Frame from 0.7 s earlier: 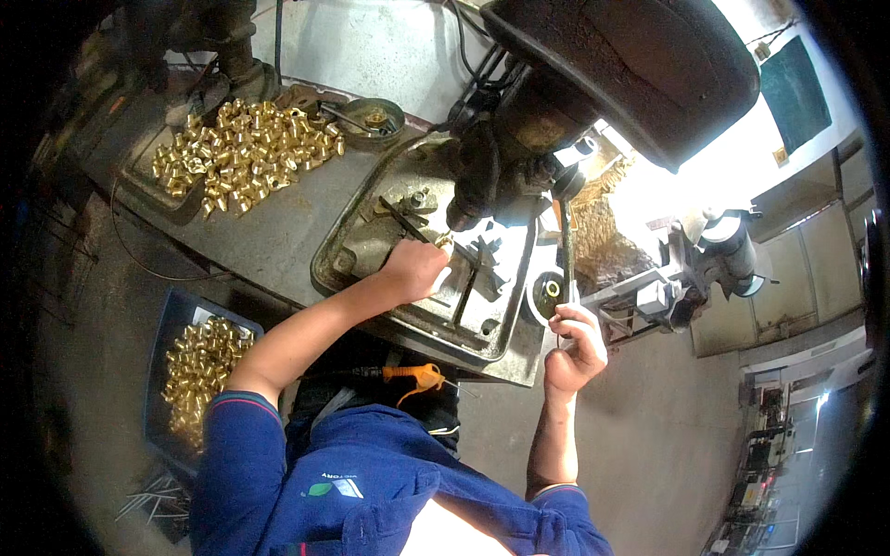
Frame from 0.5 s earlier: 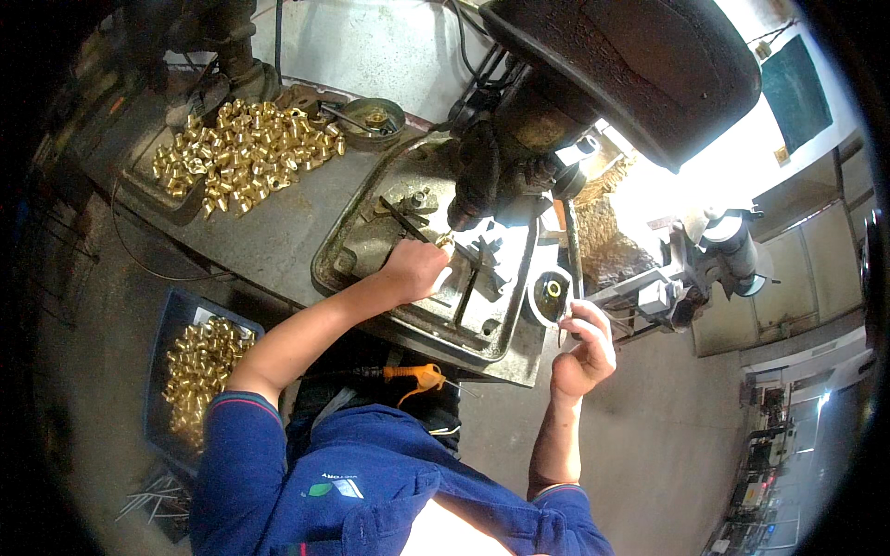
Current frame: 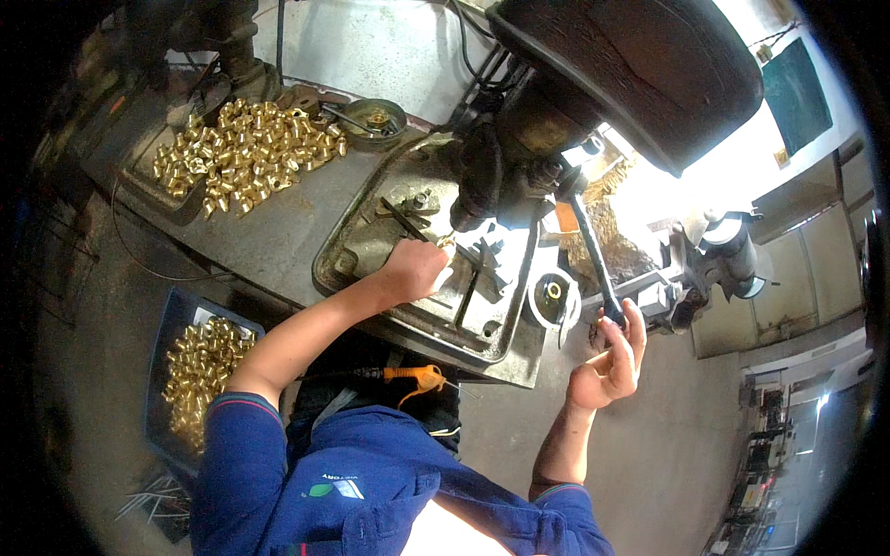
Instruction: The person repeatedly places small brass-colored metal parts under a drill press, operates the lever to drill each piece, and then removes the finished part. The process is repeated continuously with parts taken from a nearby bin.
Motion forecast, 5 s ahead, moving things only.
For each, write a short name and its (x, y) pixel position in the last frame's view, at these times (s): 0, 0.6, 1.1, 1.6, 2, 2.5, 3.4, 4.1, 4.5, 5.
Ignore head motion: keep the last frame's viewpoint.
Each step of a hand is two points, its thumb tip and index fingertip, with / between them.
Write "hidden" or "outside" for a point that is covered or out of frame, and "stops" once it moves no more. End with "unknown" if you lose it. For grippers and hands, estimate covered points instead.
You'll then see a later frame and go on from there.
drill press feed lever: (595, 257) (610, 238) (639, 197) (618, 156) (620, 159) (626, 158) hidden (606, 163) stops
small brass fitting: (446, 242) (445, 241) (405, 259) (361, 281) hidden hidden hidden hidden hidden hidden
small brass fitting: hidden hidden hidden hidden hidden hidden (360, 266) (421, 272) (440, 244) (447, 243)
left hand: (448, 275)/(436, 264) (448, 269)/(438, 262) (440, 266)/(441, 259) (357, 276)/(358, 272) (172, 380)/(170, 381) (237, 215)/(225, 220) (335, 255)/(355, 248) (422, 275)/(423, 267) (440, 255)/(438, 241) (451, 254)/(442, 246)
right hand: (595, 340)/(607, 317) (608, 299)/(641, 283) (687, 203)/(705, 209) (668, 129)/(676, 114) (678, 132)/(681, 120) (679, 136)/(681, 126) (425, 345)/(439, 273) (466, 349)/(468, 313) (479, 362)/(480, 332) (526, 350)/(521, 318)

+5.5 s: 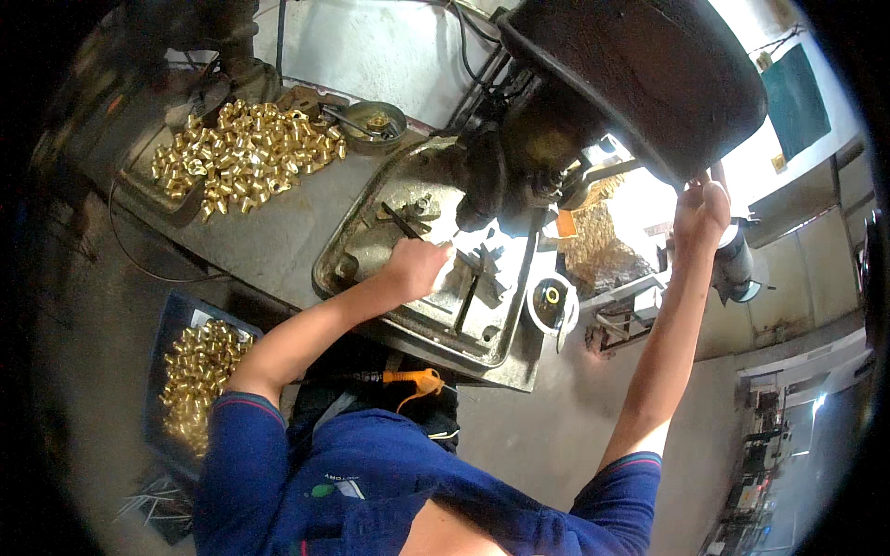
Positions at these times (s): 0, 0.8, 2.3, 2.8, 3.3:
drill press feed lever: (622, 168) (600, 241) (567, 257) (559, 257) (568, 259)
left hand: (437, 278)/(434, 258) (427, 285)/(425, 282) (430, 276)/(435, 269) stops
right hand: (705, 178)/(704, 156) (649, 330)/(643, 316) (552, 327)/(552, 340) (538, 326)/(537, 331) (559, 349)/(559, 337)

